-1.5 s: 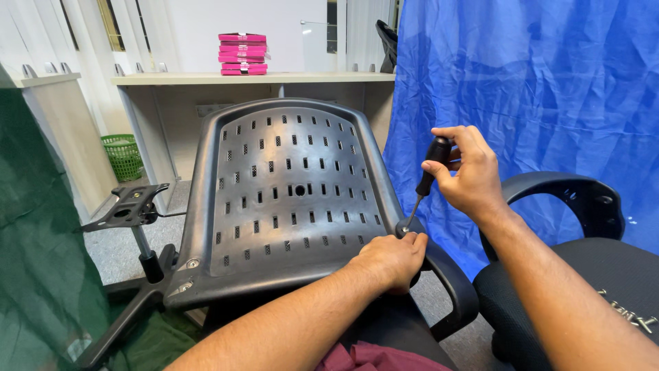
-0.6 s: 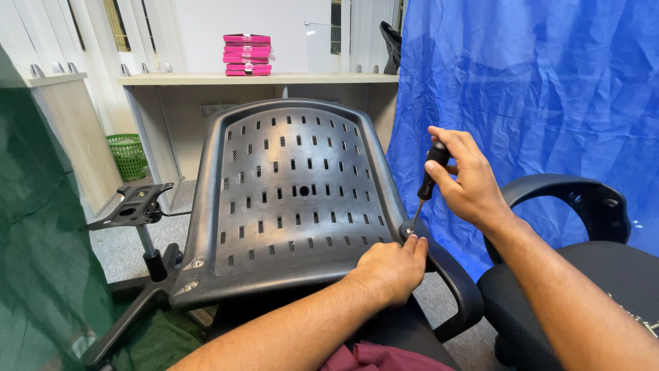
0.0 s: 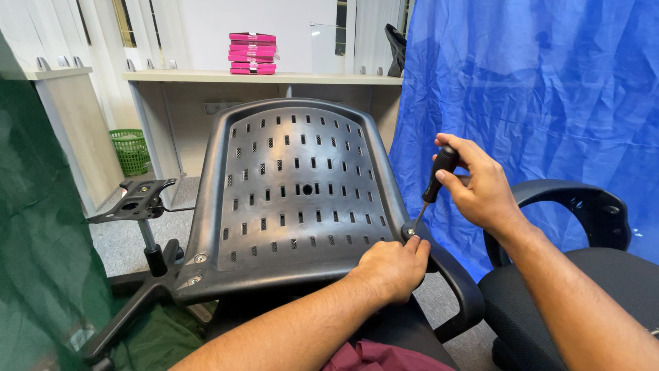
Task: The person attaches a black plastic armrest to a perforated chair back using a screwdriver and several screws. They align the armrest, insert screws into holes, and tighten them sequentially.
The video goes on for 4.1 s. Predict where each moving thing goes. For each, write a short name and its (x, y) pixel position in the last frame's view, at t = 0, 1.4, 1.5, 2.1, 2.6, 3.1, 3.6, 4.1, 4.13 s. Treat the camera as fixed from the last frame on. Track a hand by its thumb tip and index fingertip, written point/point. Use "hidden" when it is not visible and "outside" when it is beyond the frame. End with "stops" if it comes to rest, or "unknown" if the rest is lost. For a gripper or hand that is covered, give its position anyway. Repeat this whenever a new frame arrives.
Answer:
left hand: (403, 279)/(420, 244) (401, 283)/(422, 244) (401, 283)/(422, 244) (399, 287)/(423, 244) (402, 281)/(421, 244) (400, 281)/(420, 243) (387, 289)/(421, 241) (386, 282)/(425, 239) (386, 282)/(425, 240)
right hand: (436, 173)/(438, 138) (423, 170)/(436, 147) (425, 163)/(439, 144) (428, 158)/(429, 143) (435, 177)/(431, 150) (432, 169)/(427, 143) (434, 171)/(429, 134) (453, 168)/(461, 139) (454, 170)/(460, 137)

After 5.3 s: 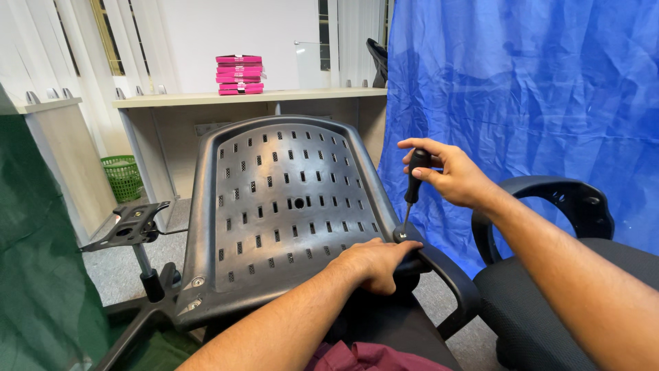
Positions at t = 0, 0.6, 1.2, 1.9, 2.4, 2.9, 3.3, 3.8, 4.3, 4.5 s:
perforated black chair back: (293, 209) (295, 210) (297, 210) (298, 208) (298, 210) (296, 212) (295, 224) stops
black plastic armrest: (461, 282) (465, 282) (469, 280) (470, 275) (470, 266) (466, 270) (474, 260) stops
left hand: (386, 290)/(420, 243) (384, 291)/(421, 243) (387, 285)/(423, 240) (391, 282)/(424, 237) (415, 234)/(411, 236) (385, 248)/(389, 214) (388, 245)/(396, 224) (402, 250)/(407, 236) (409, 243)/(415, 240) (411, 244)/(417, 241)
right hand: (415, 173)/(402, 147) (428, 181)/(409, 159) (418, 159)/(418, 139) (409, 152)/(413, 132) (416, 156)/(425, 139) (416, 161)/(419, 147) (414, 149)/(406, 132) (406, 151)/(410, 142) (414, 160)/(417, 168) (416, 159)/(416, 165)

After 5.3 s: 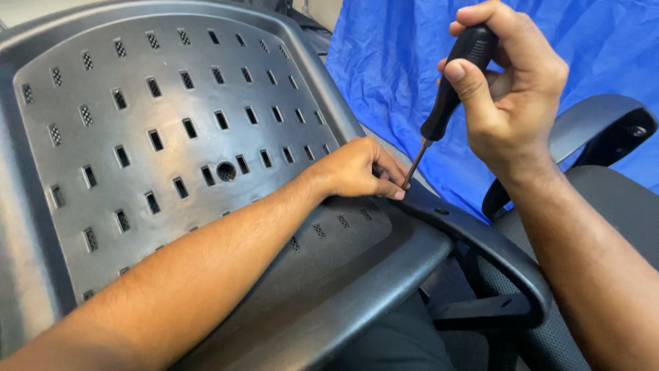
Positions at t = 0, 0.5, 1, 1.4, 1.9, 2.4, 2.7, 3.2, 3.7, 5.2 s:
black-handled screwdriver: (441, 115) (432, 102) (447, 103) (431, 100) (447, 106) (454, 101) (449, 96) (451, 107) (444, 104) (465, 114)
silver screw: (405, 189) (403, 179) (411, 176) (404, 171) (408, 173) (408, 170) (408, 168) hidden hidden (420, 166)
left hand: (400, 195)/(405, 184) (403, 192)/(404, 183) (406, 194)/(409, 189) (404, 191)/(402, 187) (411, 190)/(416, 171) (475, 133)/(458, 111) (478, 142)/(442, 134) (473, 146)/(454, 128) (463, 141)/(438, 138) (489, 164)/(510, 126)
right hand: (447, 58)/(466, 18) (453, 59)/(456, 17) (473, 50)/(469, 33) (471, 16)/(462, 48) (491, 10)/(472, 20) (478, 17)/(454, 26) (466, 19)/(447, 11) (478, 24)/(471, 24) (451, 25)/(447, 43) (503, 36)/(480, 37)

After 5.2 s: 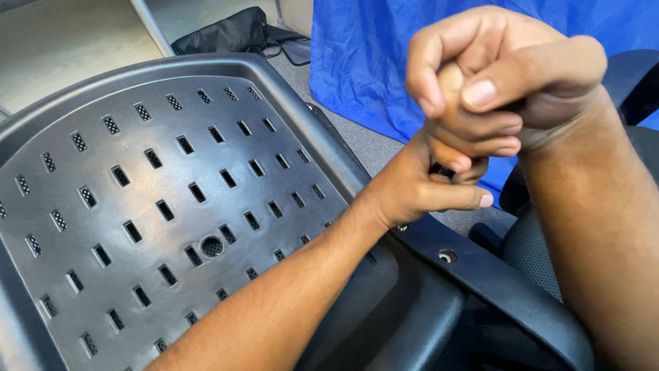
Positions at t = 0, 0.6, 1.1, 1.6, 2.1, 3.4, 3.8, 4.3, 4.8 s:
black-handled screwdriver: (441, 160) (431, 132) (434, 123) (420, 141) (420, 135) (405, 147) (404, 151) (403, 152) (397, 145)
silver screw: (403, 227) hidden hidden (391, 227) (389, 224) (386, 225) (384, 226) (382, 227) (381, 230)
left hand: (483, 197)/(498, 150) (474, 162)/(435, 124) (474, 142)/(445, 141) (453, 174)/(424, 154) (459, 153)/(449, 148) (433, 150)/(414, 159) (440, 153)/(416, 167) (439, 156)/(420, 170) (416, 167)/(399, 170)
right hand: (457, 89)/(431, 94) (422, 11)/(420, 26) (405, 21)/(398, 32) (413, 34)/(458, 73) (425, 4)/(437, 59) (377, 22)/(408, 82) (397, 24)/(428, 90) (388, 32)/(399, 88) (353, 59)/(344, 69)

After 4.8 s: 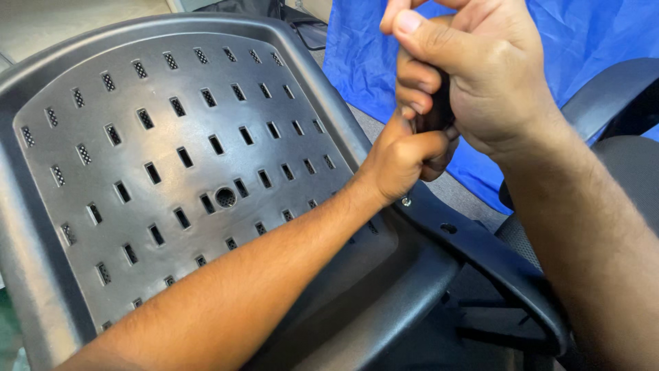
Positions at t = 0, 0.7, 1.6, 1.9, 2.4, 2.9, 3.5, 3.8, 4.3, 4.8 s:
black-handled screwdriver: (432, 118) (439, 115) (437, 115) (442, 118) (438, 125) (453, 130) (448, 133) (443, 126) (440, 134) (442, 128)
left hand: (444, 147)/(427, 148) (459, 129)/(452, 91) (468, 129)/(460, 118) (468, 137)/(465, 98) (448, 156)/(437, 134) (482, 159)/(467, 114) (467, 173)/(445, 161) (482, 150)/(458, 134) (463, 168)/(440, 157) (487, 165)/(453, 113)
right hand: (407, 22)/(395, 33) outside/(436, 2) outside/(419, 12) outside/(429, 2) (416, 36)/(403, 55) outside/(466, 10) (434, 49)/(425, 81) outside/(426, 15) (438, 37)/(427, 66) outside/(431, 19)

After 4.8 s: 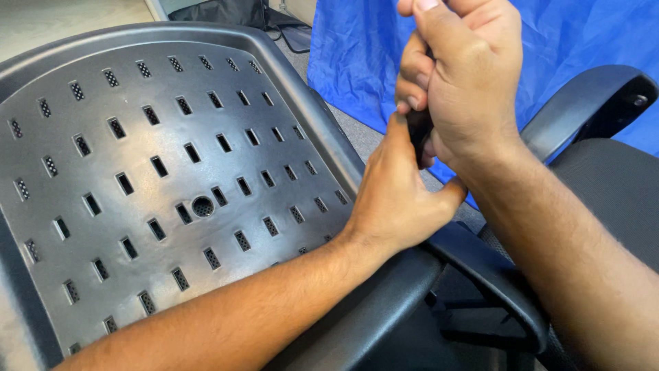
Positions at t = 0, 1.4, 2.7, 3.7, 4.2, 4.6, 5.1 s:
black-handled screwdriver: (419, 131) (420, 127) (422, 122) (432, 126) (435, 120) (430, 132) (437, 129)
left hand: (464, 167)/(430, 115) (454, 157)/(435, 121) (450, 160)/(437, 124) (456, 153)/(450, 129) (468, 154)/(451, 116) (464, 158)/(453, 125) (473, 157)/(458, 121)
right hand: outside/(405, 21) (403, 12)/(395, 22) (408, 2)/(402, 17) (438, 2)/(427, 20) (427, 8)/(422, 25) (413, 50)/(397, 64) (450, 12)/(435, 51)

